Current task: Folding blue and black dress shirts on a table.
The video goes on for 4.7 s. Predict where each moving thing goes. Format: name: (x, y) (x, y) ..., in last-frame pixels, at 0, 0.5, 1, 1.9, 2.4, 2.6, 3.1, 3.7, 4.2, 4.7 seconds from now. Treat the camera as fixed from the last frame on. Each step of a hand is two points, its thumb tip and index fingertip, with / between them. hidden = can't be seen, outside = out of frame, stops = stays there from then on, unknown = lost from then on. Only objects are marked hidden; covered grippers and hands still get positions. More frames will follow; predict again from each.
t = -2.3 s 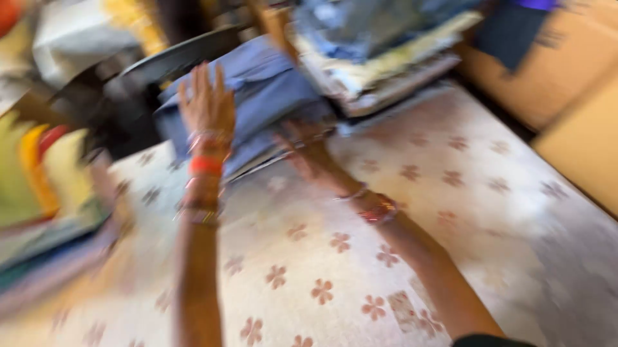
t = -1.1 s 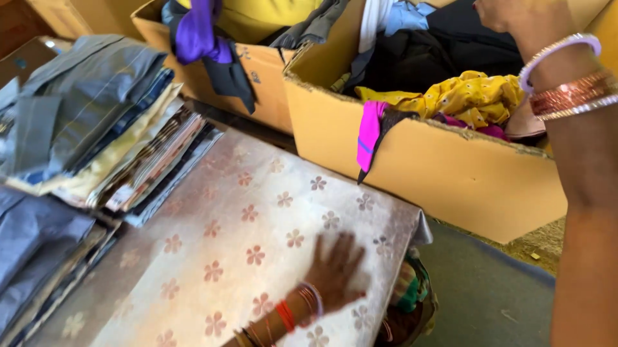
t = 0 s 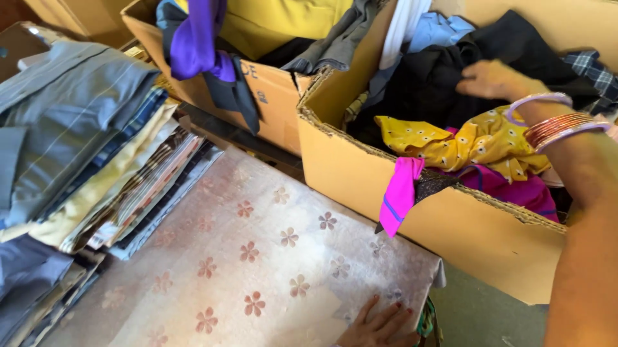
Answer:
black dress shirt with plaid collar lining: (473, 72) hidden hidden outside outside outside outside outside outside outside
left hand: (402, 344)/(417, 333) outside/(412, 323) outside outside outside outside outside outside outside outside

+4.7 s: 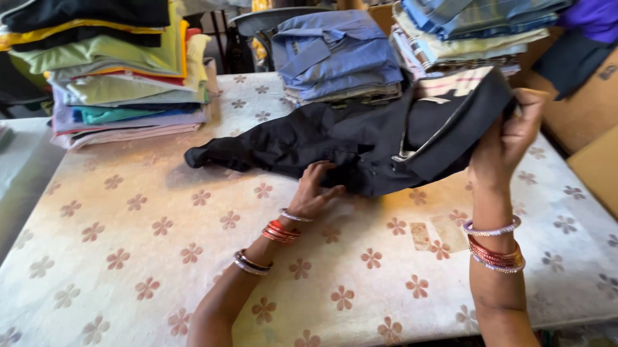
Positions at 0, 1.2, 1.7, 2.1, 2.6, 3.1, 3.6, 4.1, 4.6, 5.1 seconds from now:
black dress shirt with plaid collar lining: (362, 145) (357, 114) (353, 77) (541, 94) (564, 301) (341, 221) (340, 220) (334, 216) (313, 250) (318, 244)
right hand: (487, 102)/(496, 101) (445, 149)/(450, 121) (536, 83)/(552, 80) (595, 145)/outside (374, 115)/(378, 82) (284, 131)/(266, 104) (425, 223)/(412, 178) (446, 224)/(445, 217) (402, 242)/(401, 217) (375, 255)/(365, 228)

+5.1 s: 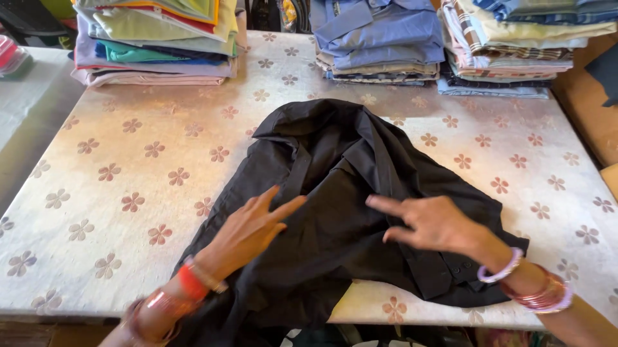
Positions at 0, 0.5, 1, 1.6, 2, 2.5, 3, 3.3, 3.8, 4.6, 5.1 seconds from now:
black dress shirt with plaid collar lining: (333, 212) (331, 215) (319, 209) (307, 213) (317, 214) (320, 196) (321, 166) (321, 169) (329, 177) (329, 177) (328, 193)
left hand: (283, 225)/(296, 195) (247, 184)/(257, 163) (172, 165)/(169, 150) (108, 196)/(85, 170) (263, 124)/(282, 115) (281, 111)/(281, 103) (272, 69)/(263, 55) (284, 92)/(276, 60) (301, 201)/(309, 189) (335, 342)/(337, 327) outside/(327, 330)
right hand: (388, 230)/(380, 202) (435, 199)/(439, 193) (356, 95)/(346, 66) (460, 208)/(468, 190) (479, 166)/(478, 167) (490, 119)/(492, 121) (443, 81)/(453, 77) (433, 102)/(461, 71) (473, 162)/(486, 136) (514, 284)/(523, 268) (513, 279)/(513, 267)

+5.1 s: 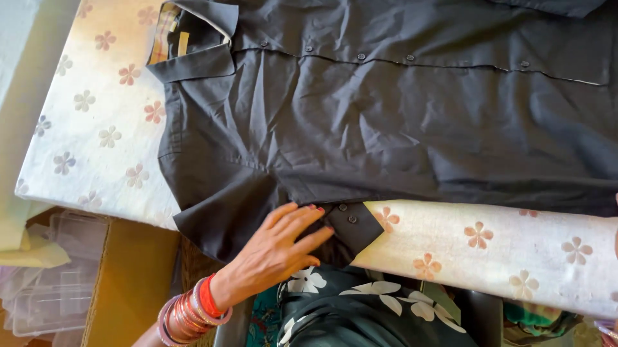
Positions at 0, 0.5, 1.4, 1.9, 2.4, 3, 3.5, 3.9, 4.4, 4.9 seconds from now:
black dress shirt with plaid collar lining: (362, 92) (356, 92) (370, 88) (382, 93) (383, 120) (361, 134) (385, 110) (391, 105) (382, 101) (382, 105)
left hand: (311, 259)/(328, 229) (324, 268)/(332, 246) (284, 216)/(287, 195) (279, 226)/(284, 215) (296, 264)/(300, 258) (307, 226)/(315, 222) outside outside outside outside
right hand: (569, 210)/(574, 197) (567, 219)/(562, 198) (567, 212)/(567, 202) outside outside outside (559, 61)/(575, 25) outside outside outside

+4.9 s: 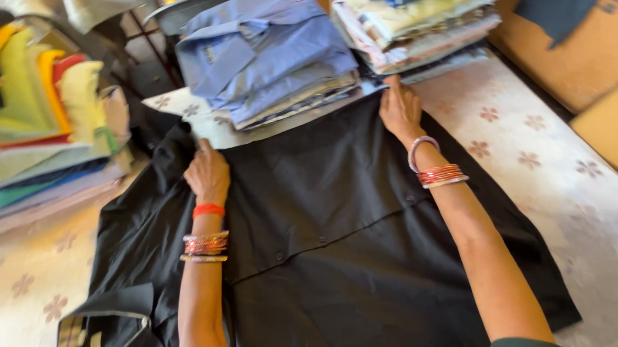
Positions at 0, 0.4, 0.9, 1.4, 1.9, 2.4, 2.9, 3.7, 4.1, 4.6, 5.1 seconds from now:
black dress shirt with plaid collar lining: (314, 246) (319, 234) (313, 235) (317, 233) (321, 233) (321, 231) (320, 235) (324, 244) (320, 251) (323, 256) (326, 256)
left hand: (214, 153)/(206, 148) (231, 155)/(210, 156) (270, 182)/(234, 158) (273, 177)/(249, 153) (273, 171)/(248, 149) (271, 166)/(248, 145) (273, 167)/(247, 147) (271, 174)/(261, 162) outside/(424, 315) outside outside
right hand: (386, 92)/(389, 82) (455, 106)/(446, 103) (431, 137)/(445, 135) (448, 131)/(455, 122) (429, 103)/(429, 100) (395, 93)/(404, 92) (399, 92)/(409, 87) (467, 194)/(484, 193) (480, 180)/(494, 178) (538, 242)/(538, 235) (533, 243)/(555, 258)

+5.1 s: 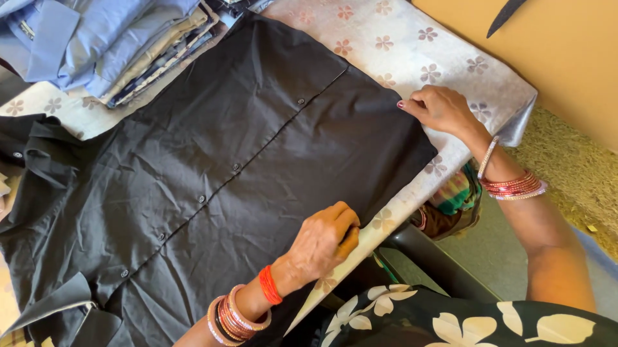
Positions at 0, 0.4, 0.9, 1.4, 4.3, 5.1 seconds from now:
black dress shirt with plaid collar lining: (222, 183) (214, 187) (212, 189) (208, 195) (232, 204) (192, 233)
left hand: (355, 232)/(353, 228) (360, 240)/(357, 226) (357, 231)/(358, 228) (359, 231)/(357, 227) outside (157, 341)/(116, 318)
right hand: (401, 108)/(421, 114) (411, 139)/(434, 138) (436, 145)/(442, 148) (426, 153)/(450, 159) (355, 94)/(355, 85) (299, 167)/(297, 137)

